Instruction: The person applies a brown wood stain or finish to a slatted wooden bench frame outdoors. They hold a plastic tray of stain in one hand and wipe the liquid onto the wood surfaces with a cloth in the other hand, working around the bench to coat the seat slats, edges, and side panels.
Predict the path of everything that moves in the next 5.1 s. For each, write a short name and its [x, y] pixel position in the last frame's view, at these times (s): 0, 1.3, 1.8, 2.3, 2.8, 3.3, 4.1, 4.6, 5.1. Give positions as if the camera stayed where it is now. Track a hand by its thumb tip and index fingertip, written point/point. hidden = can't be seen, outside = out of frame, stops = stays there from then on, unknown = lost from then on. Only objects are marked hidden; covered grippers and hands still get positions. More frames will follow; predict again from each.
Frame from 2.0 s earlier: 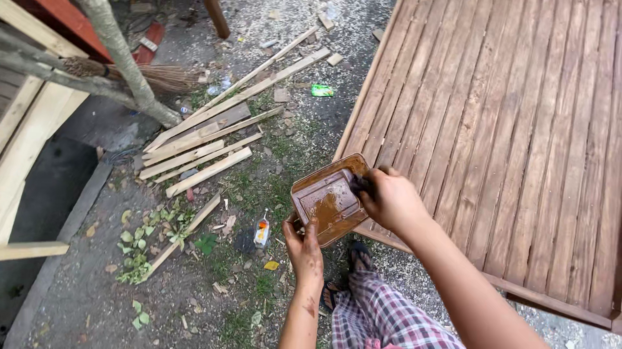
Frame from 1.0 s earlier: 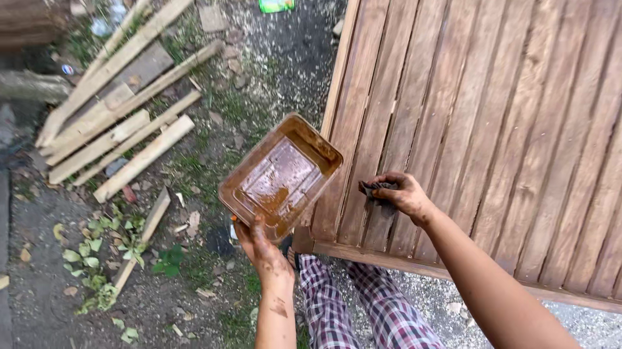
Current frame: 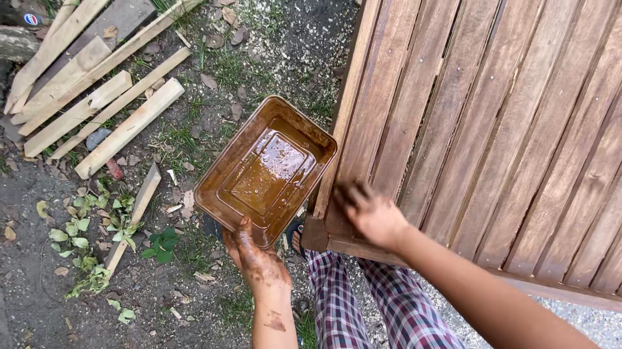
stained plastic tray: [266, 172] [264, 155] [268, 141] [281, 141] [261, 161] [247, 189] [284, 207] [237, 186] [248, 174]
dark stain-soaked cloth: [348, 196] [360, 122] [384, 129] [352, 219] [324, 215] [334, 210] [329, 200] [341, 201] [329, 213]
left hand: [246, 221]/[226, 211] [241, 205]/[228, 192] [241, 192]/[235, 180] [253, 192]/[239, 179] [235, 212]/[221, 199] [215, 233]/[206, 217] [259, 240]/[244, 223] [212, 227]/[201, 217] [221, 216]/[203, 205]
right hand: [367, 209]/[341, 192] [367, 149]/[347, 121] [385, 159]/[369, 137] [356, 240]/[336, 208] [344, 229]/[317, 210] [339, 225]/[326, 201] [345, 212]/[337, 196] [340, 187]/[336, 180] [336, 216]/[317, 197]

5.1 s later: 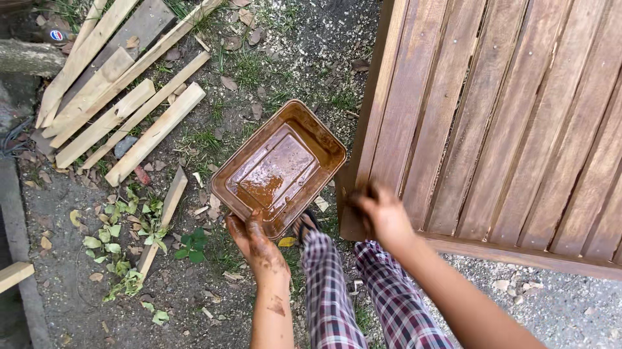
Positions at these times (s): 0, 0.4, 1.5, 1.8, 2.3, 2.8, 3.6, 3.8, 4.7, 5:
stained plastic tray: [279, 170] [287, 146] [283, 62] [304, 31] [321, 24] [329, 49] [338, 49] [311, 14] outside outside
dark stain-soaked cloth: [361, 204] [378, 176] [425, 53] outside [395, 148] [448, 22] [385, 159] [368, 152] [388, 89] [403, 101]
left hand: [257, 212]/[237, 203] [260, 182]/[244, 169] [238, 84]/[235, 78] [254, 48]/[251, 43] [270, 36]/[265, 29] [282, 52]/[277, 30] [298, 41]/[292, 23] [262, 7]/outside outside outside
right hand: [367, 206]/[348, 189] [390, 169]/[374, 152] [425, 60]/[426, 52] outside [390, 145]/[403, 136] [433, 20]/[445, 14] [373, 161]/[399, 150] [368, 147]/[387, 139] [389, 80]/[402, 75] [396, 97]/[407, 88]

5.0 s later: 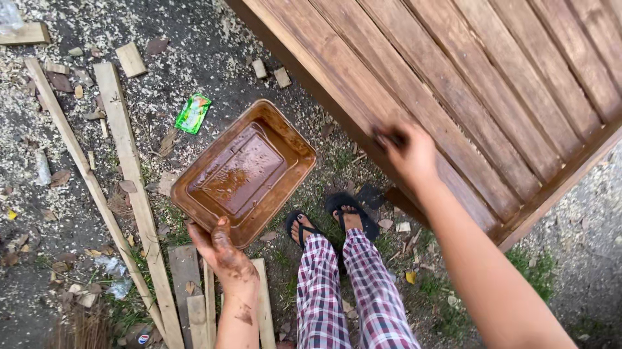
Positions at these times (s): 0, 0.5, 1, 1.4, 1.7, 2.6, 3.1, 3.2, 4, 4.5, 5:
stained plastic tray: [244, 174] [208, 152] [180, 85] [173, 69] [171, 83] [144, 89] [168, 81] [197, 80] [256, 136] [295, 168] [321, 183]
dark stain-soaked cloth: [390, 138] [414, 146] outside outside outside outside [234, 80] [246, 73] [414, 120] [443, 168] [420, 139]
left hand: [222, 221]/[198, 206] [190, 200]/[169, 190] [171, 136]/[151, 136] [169, 115]/[164, 123] [173, 127]/[169, 134] [135, 123]/[140, 129] [165, 108]/[152, 110] [199, 108]/[173, 108] [242, 167]/[232, 164] [282, 192]/[267, 188] [301, 205]/[287, 198]
right hand: [382, 140]/[382, 129] [399, 153]/[405, 144] outside outside outside outside [243, 85]/[228, 79] [256, 78]/[240, 72] [413, 130]/[411, 124] [446, 174]/[441, 164] [434, 158]/[433, 149]

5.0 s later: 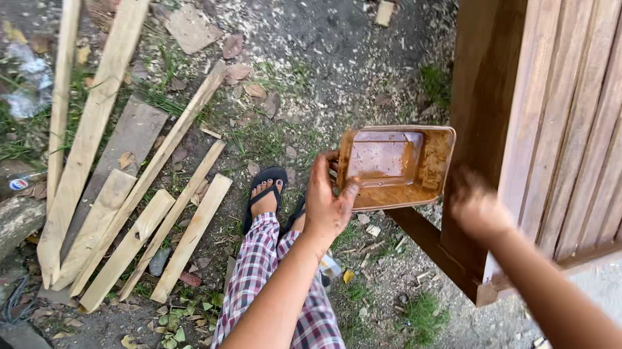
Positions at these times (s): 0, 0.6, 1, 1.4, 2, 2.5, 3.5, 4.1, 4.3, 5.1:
stained plastic tray: [396, 167] [435, 204] [433, 207] [415, 178] [376, 155] [388, 165] [386, 161] [385, 181] [373, 180] [372, 102]
dark stain-soaked cloth: [461, 182] [470, 210] [457, 197] [468, 235] [461, 249] [460, 230] [474, 240] [471, 155] [457, 236] [452, 195]
left hand: [359, 174]/[341, 158] [399, 210]/[385, 188] [410, 227]/[389, 196] [393, 198]/[368, 172] [350, 179]/[323, 162] [362, 189]/[335, 172] [354, 187]/[330, 168] [355, 200]/[336, 186] [341, 201]/[326, 184] [334, 133]/[315, 116]
right hand: [463, 206]/[464, 198] [467, 221]/[472, 202] [453, 198]/[459, 182] [474, 251]/[463, 242] [470, 264]/[466, 254] [447, 234]/[450, 222] [477, 253]/[477, 243] [471, 184]/[474, 174] [458, 251]/[449, 238] [449, 216]/[444, 204]

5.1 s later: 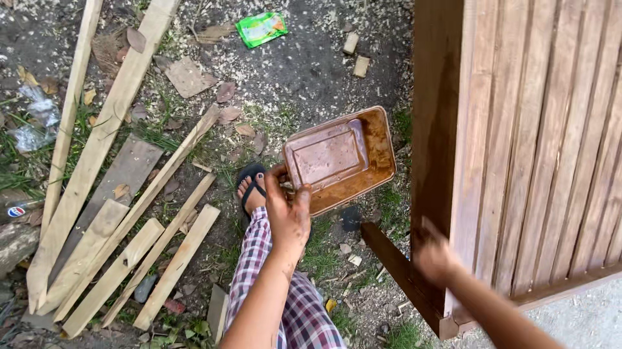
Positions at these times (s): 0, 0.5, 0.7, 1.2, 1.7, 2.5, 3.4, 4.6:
stained plastic tray: [339, 161] [340, 137] [340, 134] [365, 122] [373, 106] [321, 99] [327, 96] [352, 87]
dark stain-soaked cloth: [421, 236] [415, 227] [419, 177] [391, 114] [450, 110] [426, 114] [434, 89] outside
left hand: [307, 186]/[291, 170] [312, 153]/[292, 142] [308, 153]/[291, 138] [341, 143]/[322, 135] [354, 130]/[327, 116] [301, 131]/[277, 120] [309, 121]/[283, 119] [325, 123]/[291, 113]
right hand: [417, 255]/[414, 243] [410, 239]/[414, 227] [411, 195]/[413, 187] [411, 133]/[386, 113] [460, 141]/[433, 125] [427, 135]/[434, 135] [434, 111]/[443, 105] [459, 48]/[456, 43]

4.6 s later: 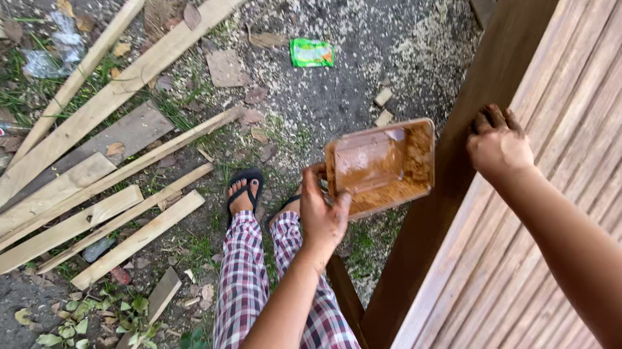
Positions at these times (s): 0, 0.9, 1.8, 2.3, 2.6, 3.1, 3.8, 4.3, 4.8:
stained plastic tray: [380, 168] [395, 137] [397, 83] [435, 72] [454, 75] [403, 54] [397, 43] [403, 41] [421, 43]
dark stain-soaked cloth: [488, 118] [468, 181] [449, 177] [458, 71] [513, 88] outside [486, 42] [454, 104] [451, 151]
left hand: [345, 187]/[319, 167] [366, 153]/[346, 138] [366, 95]/[347, 84] [412, 90]/[388, 72] [430, 95]/[401, 69] [376, 77]/[355, 58] [371, 66]/[343, 53] [379, 62]/[349, 56] [389, 74]/[366, 59]
right hand: [471, 158]/[470, 150] [462, 195]/[468, 174] [441, 189]/[439, 189] [448, 71]/[451, 51] [509, 93]/[503, 77] [518, 21]/[521, 21] [471, 70]/[474, 72] [453, 108]/[459, 104] [448, 166]/[447, 169]

